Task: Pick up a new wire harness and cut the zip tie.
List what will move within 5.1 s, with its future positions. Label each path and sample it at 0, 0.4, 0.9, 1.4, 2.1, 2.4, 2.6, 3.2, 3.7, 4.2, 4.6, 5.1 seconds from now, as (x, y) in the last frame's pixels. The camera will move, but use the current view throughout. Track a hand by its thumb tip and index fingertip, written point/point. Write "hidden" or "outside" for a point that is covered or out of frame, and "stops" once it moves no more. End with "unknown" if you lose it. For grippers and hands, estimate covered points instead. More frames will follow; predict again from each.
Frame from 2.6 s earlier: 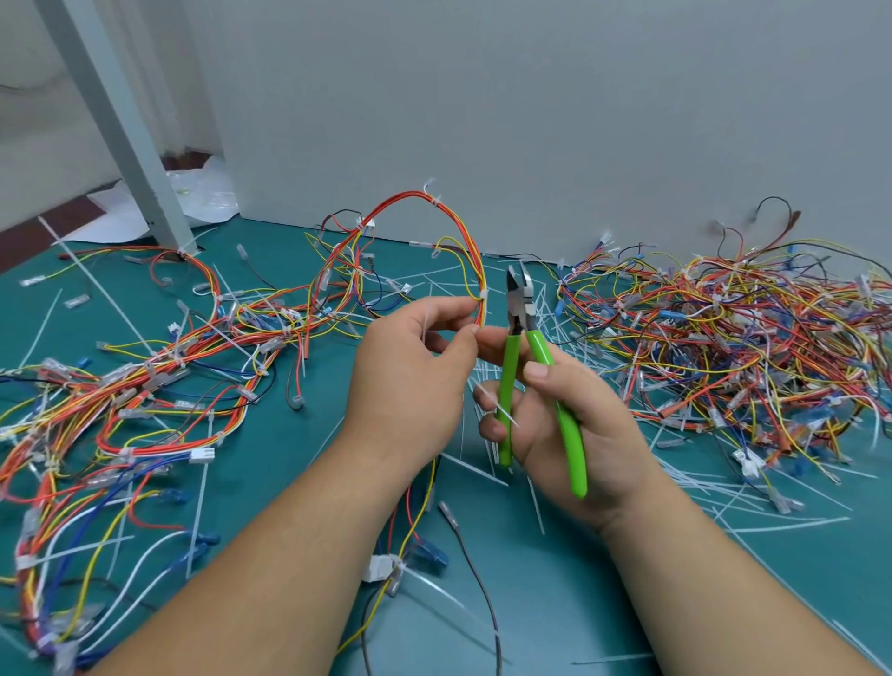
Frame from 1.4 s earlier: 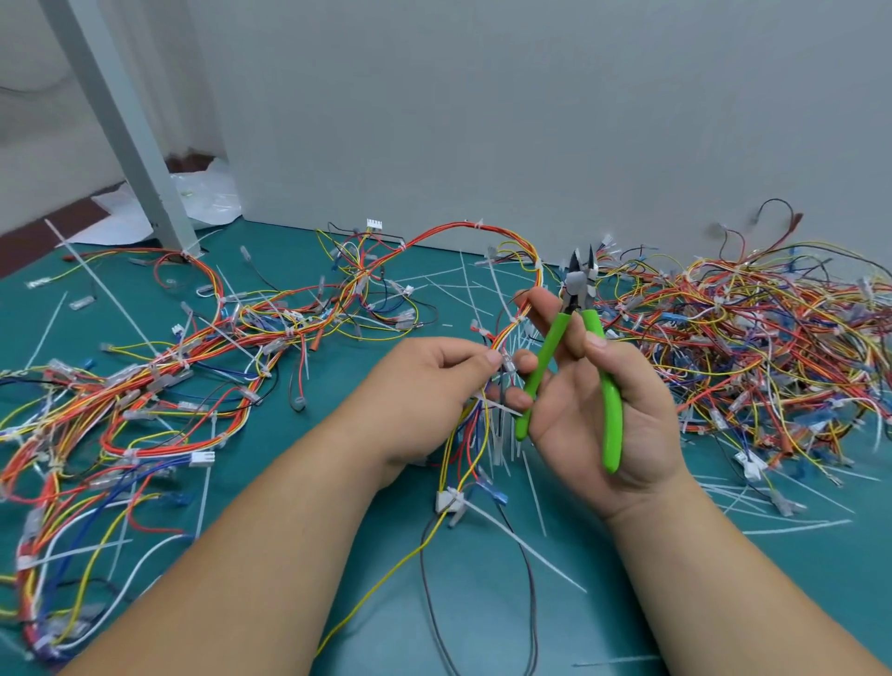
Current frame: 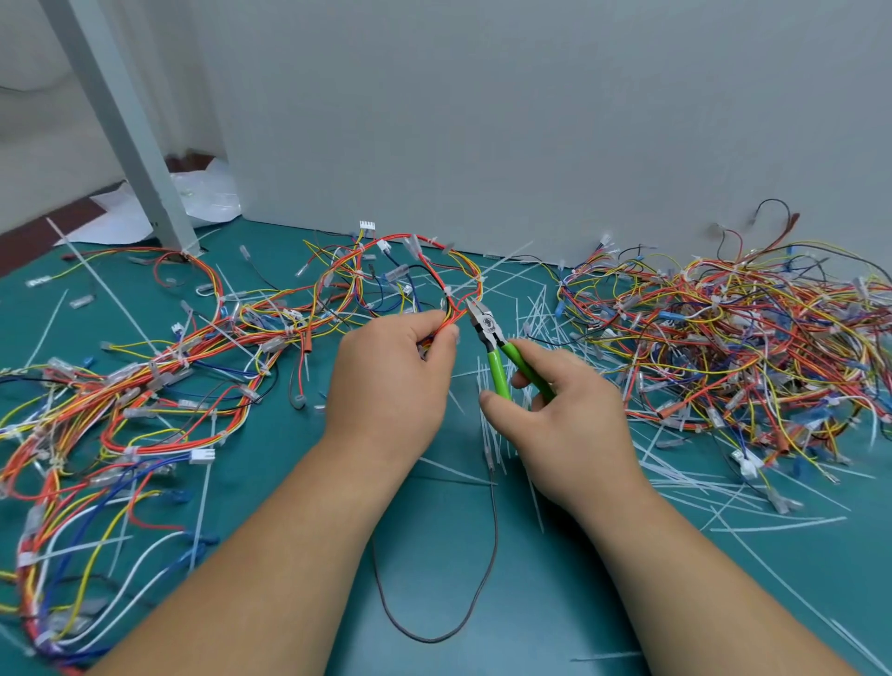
green-handled wire cutters: (505, 355) (509, 356) (508, 356) (514, 351) (502, 353) (501, 353) (502, 352) (503, 351) (504, 351) (528, 349) (562, 332) (616, 323)
multicolored wire harness: (453, 314) (454, 316) (455, 316) (458, 315) (470, 326) (469, 326) (470, 326) (469, 326) (469, 327) (485, 330) (503, 319) (550, 316)
left hand: (450, 321)/(439, 354) (451, 320)/(447, 346) (452, 323)/(447, 349) (450, 324)/(449, 351) (472, 333)/(476, 351) (471, 333)/(479, 347) (472, 333)/(482, 345) (475, 334)/(488, 340) (472, 332)/(485, 333) (487, 343)/(495, 342) (507, 340)/(496, 297) (501, 390)/(479, 400)
right hand: (484, 395)/(494, 362) (494, 393)/(503, 381) (496, 389)/(515, 392) (489, 387)/(503, 363) (479, 387)/(497, 379) (481, 386)/(496, 378) (482, 383)/(494, 377) (483, 384)/(489, 356) (484, 379)/(495, 370) (515, 368)/(482, 321) (565, 349)/(497, 304) (622, 320)/(557, 287)

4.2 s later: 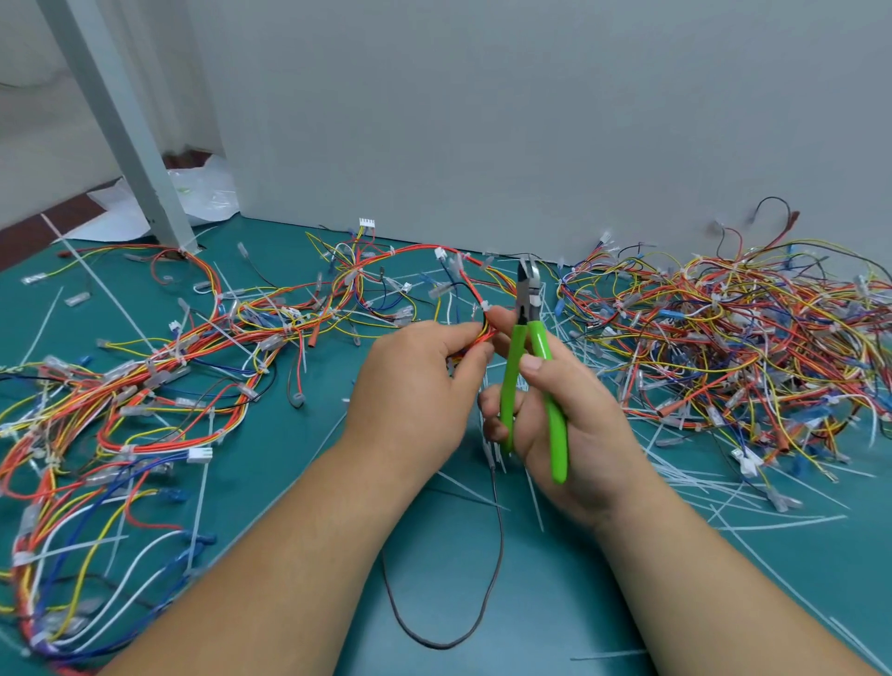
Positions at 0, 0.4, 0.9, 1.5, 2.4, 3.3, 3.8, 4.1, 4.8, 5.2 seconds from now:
green-handled wire cutters: (528, 347) (563, 330) (617, 321) (625, 321) (595, 320) (573, 335) (500, 357) (506, 354) stops
multicolored wire harness: (485, 328) (503, 317) (550, 314) (556, 309) (514, 311) (487, 319) (439, 273) (441, 274) (461, 299) (464, 300)
white zip tie: hidden hidden (579, 371) (593, 352) (554, 342) hidden hidden hidden hidden hidden
white zip tie: hidden hidden (527, 480) (550, 479) (519, 430) hidden hidden (442, 352) (497, 387) (500, 389)
left hand: (487, 341)/(495, 340) (507, 338)/(496, 294) (501, 388)/(479, 398) (472, 308)/(472, 328) (489, 351)/(490, 354) (481, 333)/(482, 319) (425, 290)/(417, 282) (419, 289)/(412, 281) (465, 310)/(465, 302) (470, 311)/(472, 300)
right hand: (515, 366)/(482, 319) (566, 347)/(497, 301) (622, 318)/(557, 285) (636, 315)/(565, 282) (587, 312)/(546, 285) (540, 359)/(537, 296) (477, 399)/(497, 345) (480, 393)/(503, 340) (490, 384)/(509, 321) (480, 388)/(489, 338)

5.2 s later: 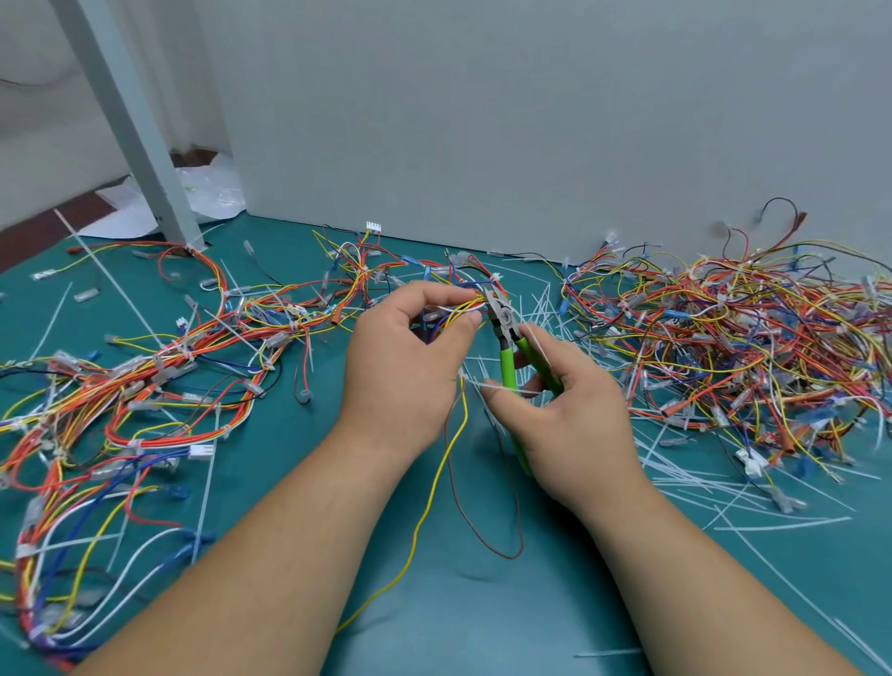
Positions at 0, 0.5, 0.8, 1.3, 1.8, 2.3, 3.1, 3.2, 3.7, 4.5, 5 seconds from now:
green-handled wire cutters: (516, 348) (524, 343) (525, 343) (523, 343) (522, 342) (529, 340) (524, 341) (524, 341) (557, 341) (585, 337) (598, 334)
multicolored wire harness: (470, 298) (471, 293) (473, 293) (471, 293) (470, 293) (473, 292) (472, 293) (473, 292) (471, 296) (502, 303) (516, 303)
white zip tie: hidden (537, 318) (542, 321) (539, 318) (517, 321) (526, 330) (524, 314) (525, 313) (559, 340) (564, 387) (579, 378)
white zip tie: (505, 387) (502, 380) (503, 379) (500, 380) (499, 377) (500, 379) (507, 373) (507, 373) (492, 367) hidden hidden
left hand: (476, 310)/(477, 298) (475, 303)/(478, 293) (476, 303)/(479, 293) (474, 303)/(478, 293) (472, 303)/(475, 294) (476, 302)/(477, 289) (475, 301)/(477, 289) (475, 301)/(478, 287) (464, 304)/(464, 296) (461, 260)/(456, 284) (477, 325)/(484, 357)
right hand: (485, 387)/(494, 337) (504, 379)/(508, 325) (505, 374)/(514, 309) (504, 373)/(518, 308) (502, 370)/(509, 315) (509, 368)/(522, 309) (503, 366)/(506, 320) (504, 366)/(506, 324) (528, 348)/(536, 327) (582, 350)/(506, 305) (595, 339)/(526, 295)

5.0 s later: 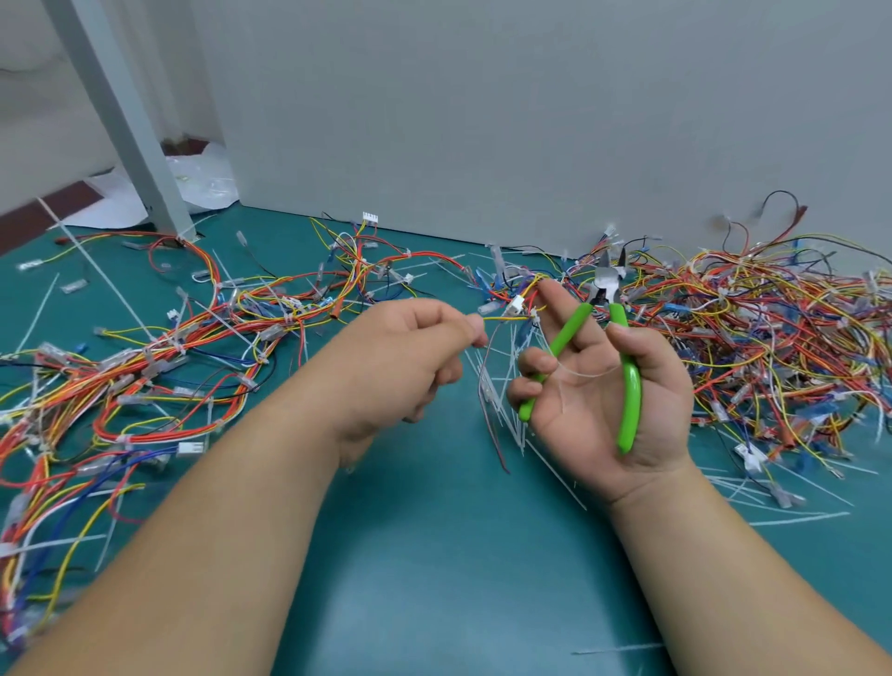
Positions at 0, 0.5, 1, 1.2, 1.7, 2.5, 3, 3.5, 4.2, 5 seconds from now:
green-handled wire cutters: (599, 328) (576, 333) (556, 344) (545, 359) (499, 368) (514, 354) (487, 358) (495, 347) (499, 346) (508, 340)
multicolored wire harness: (516, 295) (501, 300) (463, 280) (456, 279) (439, 271) (456, 281) (449, 280) (457, 285) (467, 289) (469, 288)
white zip tie: (580, 372) (559, 384) (493, 481) stops
white zip tie: hidden hidden (481, 324) (485, 307) (481, 315) (474, 328) (473, 323) (493, 325) (513, 340) hidden
left hand: (476, 318)/(483, 351) (503, 353)/(508, 365) (442, 303)/(453, 310) (433, 290)/(447, 292) (416, 270)/(438, 277) (436, 288)/(454, 286) (423, 285)/(440, 284) (445, 293)/(457, 297) (461, 297)/(479, 301) (465, 296)/(482, 297)
right hand: (597, 332)/(526, 287) (580, 346)/(504, 295) (530, 357)/(506, 304) (508, 384)/(491, 337) (478, 407)/(482, 345) (456, 400)/(500, 326) (457, 424)/(480, 345) (473, 397)/(490, 316) (473, 392)/(488, 308) (493, 385)/(485, 320)

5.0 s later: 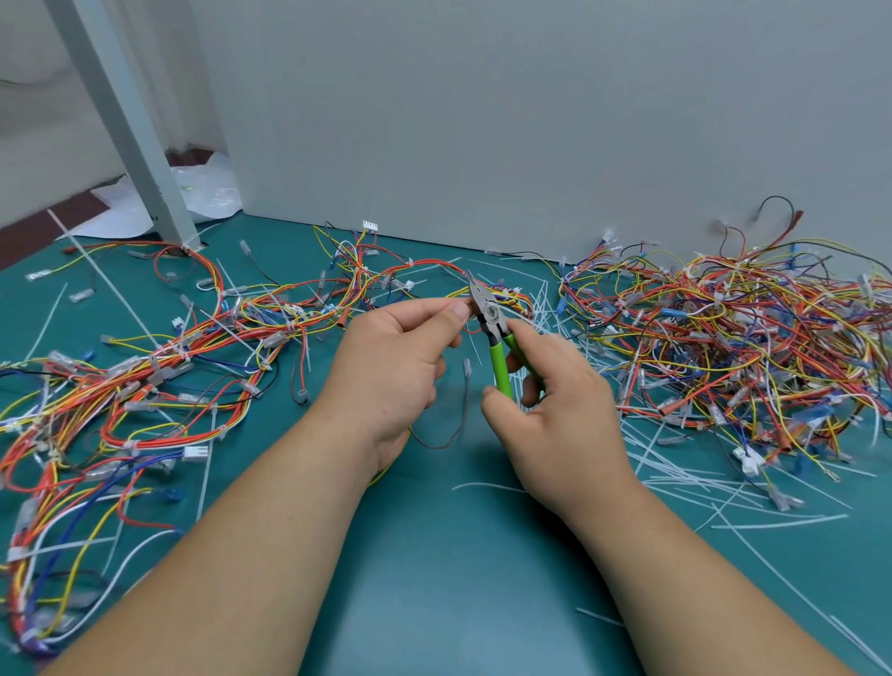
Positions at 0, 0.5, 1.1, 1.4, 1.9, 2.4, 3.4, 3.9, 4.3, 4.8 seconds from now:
green-handled wire cutters: (506, 346) (505, 345) (501, 350) (505, 355) (508, 350) (511, 347) (513, 350) (515, 347) (562, 342) (558, 352)
multicolored wire harness: (467, 295) (467, 295) (466, 295) (464, 292) (466, 289) (466, 290) (467, 293) (466, 293) (471, 295) (490, 310)
white zip tie: hidden hidden (515, 336) (514, 337) (519, 341) (521, 341) (526, 341) (521, 340) (475, 537) (475, 537)
left hand: (463, 303)/(480, 304) (463, 303)/(483, 301) (460, 303)/(478, 309) (454, 298)/(472, 301) (461, 298)/(476, 304) (462, 296)/(477, 301) (464, 301)/(480, 305) (459, 301)/(474, 305) (459, 300)/(477, 304) (498, 336)/(490, 362)
right hand: (491, 390)/(483, 327) (487, 382)/(483, 330) (474, 386)/(476, 342) (473, 390)/(488, 349) (480, 385)/(485, 338) (483, 377)/(499, 340) (492, 377)/(496, 321) (497, 370)/(497, 319) (536, 343)/(533, 319) (548, 355)/(489, 312)

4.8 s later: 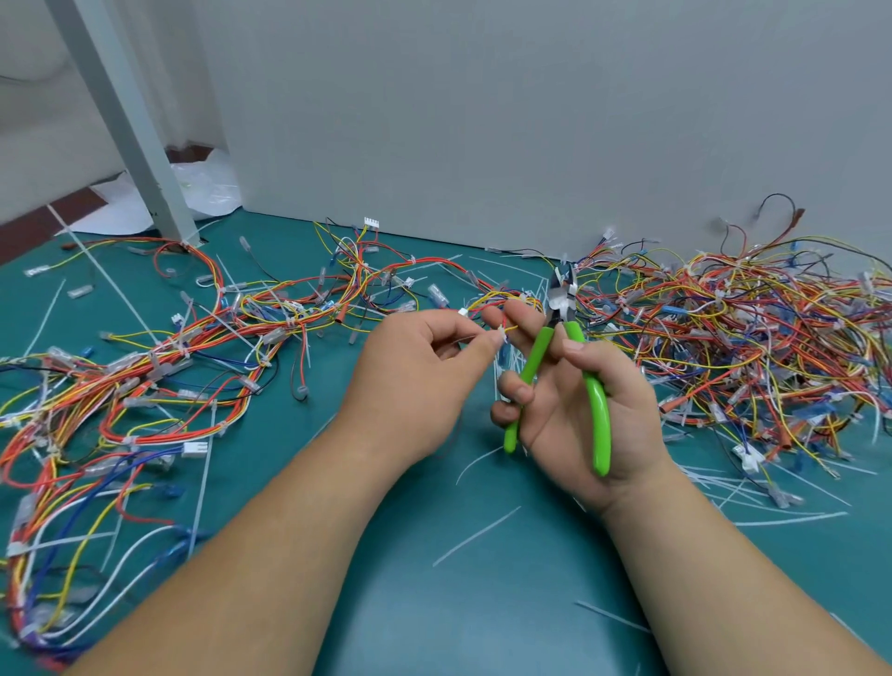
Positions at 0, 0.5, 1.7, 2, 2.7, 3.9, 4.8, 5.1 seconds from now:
green-handled wire cutters: (559, 348) (657, 323) (649, 325) (657, 324) (648, 325) (568, 346) (557, 354) (560, 351)
multicolored wire harness: (491, 307) (555, 281) (556, 282) (556, 280) (567, 290) (480, 298) (495, 324) (497, 323)
left hand: (498, 333)/(490, 359) (474, 311)/(496, 262) (475, 315)/(479, 269) (465, 321)/(464, 264) (478, 292)/(494, 355) (460, 344)/(474, 314) (482, 318)/(481, 328) (474, 317)/(475, 332)
right hand: (549, 351)/(490, 309) (666, 311)/(590, 273) (659, 313)/(592, 276) (667, 312)/(602, 279) (651, 316)/(582, 272) (574, 369)/(505, 300) (561, 378)/(487, 322) (560, 371)/(489, 319)

